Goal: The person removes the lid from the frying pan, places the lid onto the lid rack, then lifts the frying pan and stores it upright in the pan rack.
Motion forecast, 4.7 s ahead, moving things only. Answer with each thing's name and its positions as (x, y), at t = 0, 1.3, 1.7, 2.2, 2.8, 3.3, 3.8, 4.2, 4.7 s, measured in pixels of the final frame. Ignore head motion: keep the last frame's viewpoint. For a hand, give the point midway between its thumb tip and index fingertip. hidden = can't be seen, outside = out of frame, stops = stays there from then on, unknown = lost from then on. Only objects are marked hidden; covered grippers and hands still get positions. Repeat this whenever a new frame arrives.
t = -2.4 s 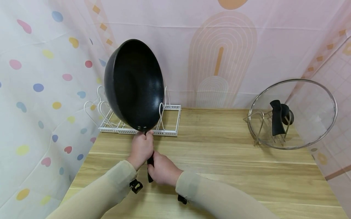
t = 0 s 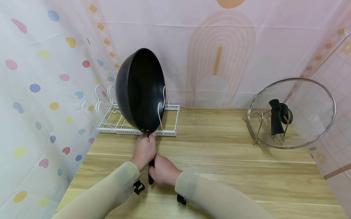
black frying pan: (140, 92) (143, 95) (144, 96) (144, 98) (145, 99) (145, 100) (146, 101) stops
left hand: (146, 134) (147, 137) (147, 137) (148, 139) (148, 140) (148, 141) stops

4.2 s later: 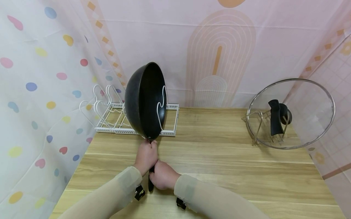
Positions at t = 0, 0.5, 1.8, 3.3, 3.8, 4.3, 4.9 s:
right hand: (145, 170) (145, 170) (145, 169) (146, 170) (153, 160) (164, 150) (185, 141)

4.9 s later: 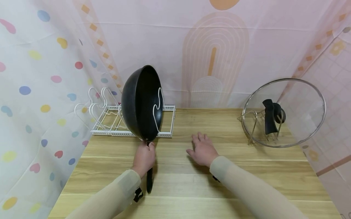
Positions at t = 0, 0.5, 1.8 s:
right hand: (181, 142) (197, 138) unknown

